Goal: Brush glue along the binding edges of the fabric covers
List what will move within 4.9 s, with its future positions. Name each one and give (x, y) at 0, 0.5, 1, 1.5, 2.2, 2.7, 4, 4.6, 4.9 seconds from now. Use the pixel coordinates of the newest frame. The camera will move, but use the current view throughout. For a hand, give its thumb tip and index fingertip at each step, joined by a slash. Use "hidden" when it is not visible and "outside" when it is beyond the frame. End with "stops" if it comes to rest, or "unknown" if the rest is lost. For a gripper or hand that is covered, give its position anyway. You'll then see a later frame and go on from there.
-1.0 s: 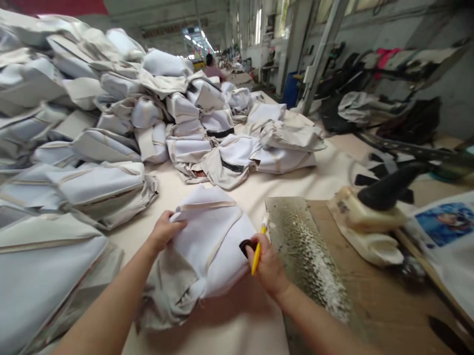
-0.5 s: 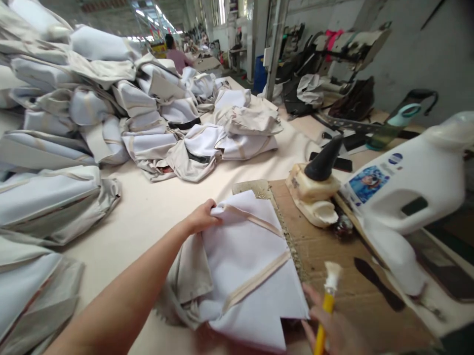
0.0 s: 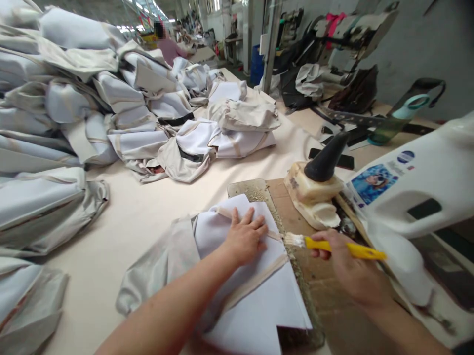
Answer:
yellow-handled glue brush: (333, 248) (283, 198) (282, 199) (298, 227) (296, 232) (308, 237) (319, 284) (343, 335) outside
left hand: (268, 246)/(271, 230) (267, 247)/(268, 228) (267, 248)/(269, 229) (268, 246)/(269, 228) (268, 247)/(269, 229) (273, 251)/(269, 228) (278, 274)/(268, 227) (279, 275)/(270, 227) (262, 253)/(258, 212)
right hand: (332, 236)/(317, 242) (272, 202)/(271, 203) (271, 201)/(271, 205) (284, 228)/(285, 234) (285, 232)/(287, 240) (291, 241)/(294, 249) (298, 276)/(302, 288) (310, 310)/(315, 327) (337, 351)/outside

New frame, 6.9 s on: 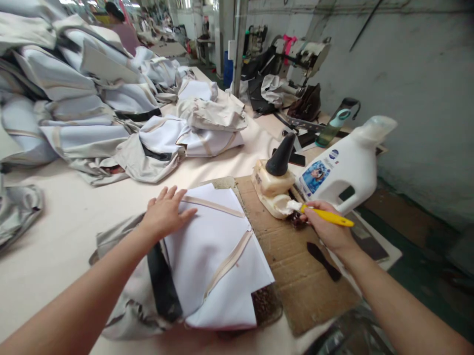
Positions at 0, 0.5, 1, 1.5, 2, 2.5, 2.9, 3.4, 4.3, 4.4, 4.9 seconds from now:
yellow-handled glue brush: (319, 213) (322, 214) (325, 214) (245, 199) (236, 192) (237, 200) (248, 226) (252, 229) (252, 238) (257, 248) (266, 255)
white and grey fabric cover with black band: (189, 261) (189, 265) (180, 282) (179, 282) (170, 283) stops
left hand: (194, 209)/(185, 192) (182, 205)/(182, 204) (190, 214)/(186, 200) (220, 242)/(221, 229) (217, 239)/(219, 230) (215, 237)/(218, 230) (215, 238)/(218, 231) (214, 238)/(218, 231) (228, 298)/(228, 278) stops
right hand: (305, 209)/(303, 207) (304, 213)/(302, 210) (308, 208)/(310, 211) (231, 197)/(235, 201) (224, 192)/(229, 199) (225, 197)/(231, 207) (233, 221)/(241, 233) (240, 226)/(248, 238) (239, 235)/(247, 247) (242, 244)/(251, 258) (246, 246)/(253, 260)

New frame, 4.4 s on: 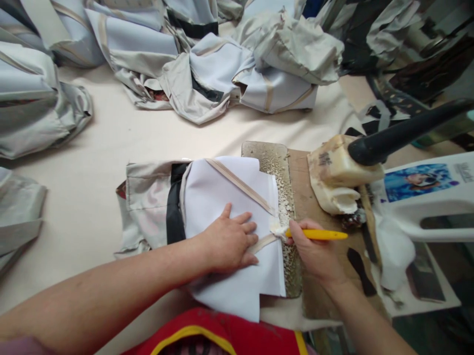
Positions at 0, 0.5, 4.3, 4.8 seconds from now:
yellow-handled glue brush: (308, 234) (318, 246) (295, 12) hidden
white and grey fabric cover with eyelets: (290, 61) (290, 61) (268, 50) (197, 102)
right hand: (290, 223)/(293, 239) (294, 227)/(295, 242) (289, 26)/(284, 32) unknown

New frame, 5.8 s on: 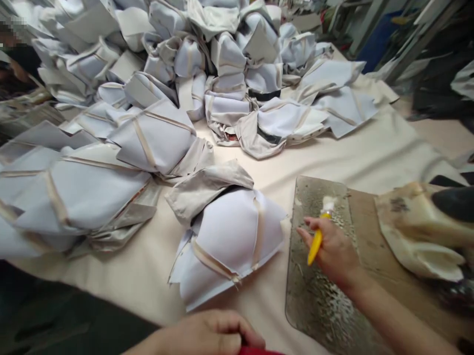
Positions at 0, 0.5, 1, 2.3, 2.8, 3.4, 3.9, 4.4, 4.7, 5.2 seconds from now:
yellow-handled glue brush: (319, 233) (303, 259) (300, 270) (384, 267) (369, 223) (363, 231) (375, 254) (382, 262) (373, 262) (384, 279)
white and grey fabric cover with eyelets: (224, 232) (228, 232) (230, 243) (282, 257) (281, 249) (279, 241) stops
left hand: (246, 341)/(261, 353) (252, 242)/(253, 220) (250, 196)/(255, 168) (332, 269)/(334, 249) (333, 267)/(333, 246) (333, 267)/(331, 246) (331, 267)/(327, 244) (328, 267)/(324, 244) stops
right hand: (299, 232)/(307, 227) (280, 253)/(292, 252) (281, 266)/(289, 260) (363, 252)/(366, 250) (356, 213)/(352, 224) (347, 214)/(348, 230) (355, 239)/(358, 258) (364, 248)/(361, 259) (360, 250)/(359, 264) (365, 260)/(363, 277)

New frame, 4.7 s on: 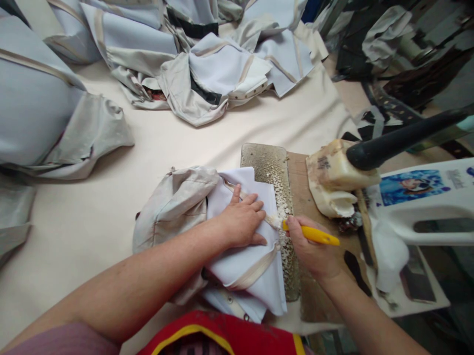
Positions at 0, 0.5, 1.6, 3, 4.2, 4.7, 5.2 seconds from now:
yellow-handled glue brush: (303, 231) (310, 244) (314, 296) (325, 284) (347, 188) (387, 226) (378, 213)
white and grey fabric cover with eyelets: (213, 240) (213, 240) (213, 240) (213, 240) (211, 238) (245, 174) (246, 233)
right hand: (293, 222)/(292, 234) (297, 230)/(295, 245) (299, 275)/(297, 292) (307, 270)/(302, 278) (339, 173)/(324, 184) (374, 209)/(360, 213) (368, 196)/(349, 201)

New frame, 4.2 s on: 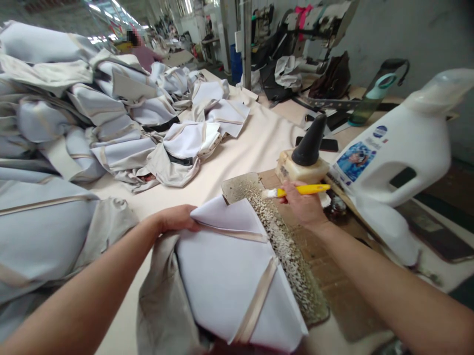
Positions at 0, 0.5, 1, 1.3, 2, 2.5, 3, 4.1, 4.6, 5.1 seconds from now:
yellow-handled glue brush: (296, 190) (340, 206) (322, 201) (283, 200) (255, 178) (255, 172) (271, 195) (282, 200) (292, 209) (295, 218)
white and grey fabric cover with eyelets: (218, 281) (211, 217) (230, 262) (233, 258) (227, 248) stops
left hand: (199, 230)/(204, 225) (195, 250)/(196, 229) (257, 238)/(250, 217) (261, 234)/(255, 220) (259, 230)/(256, 217) (258, 230)/(257, 217) (258, 230)/(256, 217) (258, 230)/(258, 224) (274, 259)/(273, 242) (273, 259)/(273, 242)
right hand: (283, 183)/(282, 193) (321, 198)/(321, 204) (305, 192)/(303, 199) (273, 196)/(275, 206) (249, 178)/(253, 186) (251, 173)/(252, 181) (262, 194)/(270, 203) (272, 200)/(279, 211) (281, 208)/(286, 219) (284, 213)/(291, 227)

